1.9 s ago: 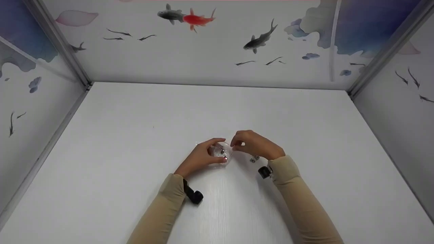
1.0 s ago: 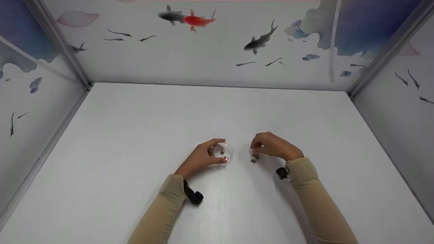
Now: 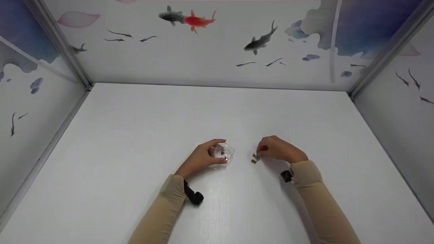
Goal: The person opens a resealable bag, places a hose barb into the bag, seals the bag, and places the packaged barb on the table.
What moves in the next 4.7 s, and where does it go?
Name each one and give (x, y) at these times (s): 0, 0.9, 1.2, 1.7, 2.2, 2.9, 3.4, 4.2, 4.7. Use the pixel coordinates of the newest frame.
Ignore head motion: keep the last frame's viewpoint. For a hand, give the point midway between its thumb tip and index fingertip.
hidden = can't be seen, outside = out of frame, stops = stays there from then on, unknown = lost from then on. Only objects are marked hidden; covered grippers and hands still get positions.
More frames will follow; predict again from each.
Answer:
small metal hose barb: (258, 156) (255, 153) (255, 153) (250, 148) (238, 148) (229, 149) (229, 153) stops
right hand: (260, 156) (258, 154) (258, 154) (253, 149) (242, 148) (233, 150) (237, 151) (255, 154) (256, 155)

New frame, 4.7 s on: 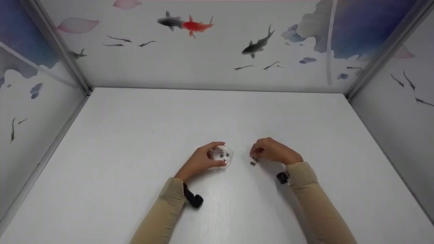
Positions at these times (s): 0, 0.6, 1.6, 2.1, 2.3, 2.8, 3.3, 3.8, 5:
small metal hose barb: (252, 157) (251, 157) (248, 152) (241, 150) (237, 150) (229, 150) (226, 154) hidden hidden
right hand: (255, 157) (254, 158) (252, 154) (244, 151) (241, 150) (233, 151) (232, 152) (240, 154) (260, 162)

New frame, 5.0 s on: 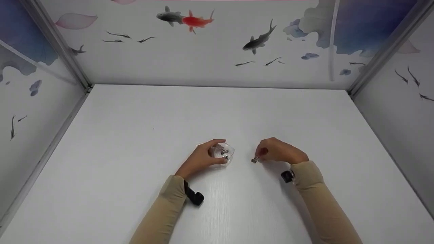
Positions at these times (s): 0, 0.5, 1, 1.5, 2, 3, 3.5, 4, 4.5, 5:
small metal hose barb: (257, 157) (258, 158) (256, 157) (251, 152) (240, 149) hidden hidden hidden hidden hidden
right hand: (261, 160) (262, 160) (260, 159) (254, 155) (244, 150) (234, 150) (239, 152) (249, 154) (256, 157) (257, 161)

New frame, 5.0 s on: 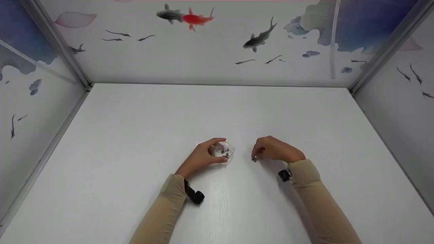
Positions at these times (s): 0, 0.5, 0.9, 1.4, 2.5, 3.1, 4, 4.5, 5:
small metal hose barb: (254, 157) (253, 156) (250, 152) (243, 147) (229, 147) hidden hidden hidden hidden
right hand: (257, 159) (257, 158) (254, 154) (247, 150) (233, 149) (239, 150) (252, 157) stops

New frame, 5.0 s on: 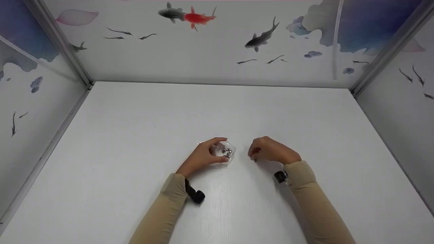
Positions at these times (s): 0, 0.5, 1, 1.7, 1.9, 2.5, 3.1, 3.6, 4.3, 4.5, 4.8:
small metal hose barb: (251, 158) (250, 157) (244, 150) (234, 147) (232, 147) hidden hidden hidden hidden hidden hidden
right hand: (253, 158) (252, 157) (248, 152) (238, 149) (237, 149) (235, 149) (244, 153) (253, 159) (258, 163) stops

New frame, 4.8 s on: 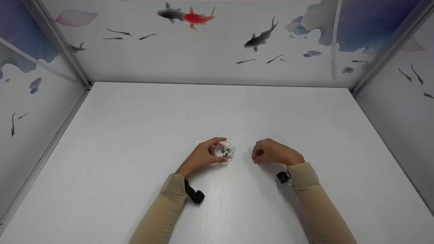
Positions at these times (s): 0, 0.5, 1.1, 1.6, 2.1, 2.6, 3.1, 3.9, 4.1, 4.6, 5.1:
small metal hose barb: (254, 161) (248, 156) (242, 150) (235, 147) (230, 147) hidden hidden hidden hidden hidden hidden
left hand: (231, 150) (230, 150) (230, 150) (231, 150) (231, 150) (231, 150) (231, 148) (228, 139) (228, 140) (226, 141) (225, 136)
right hand: (257, 162) (253, 156) (246, 151) (239, 149) (234, 149) (234, 149) (236, 151) (234, 165) (235, 165) (239, 159) (248, 144)

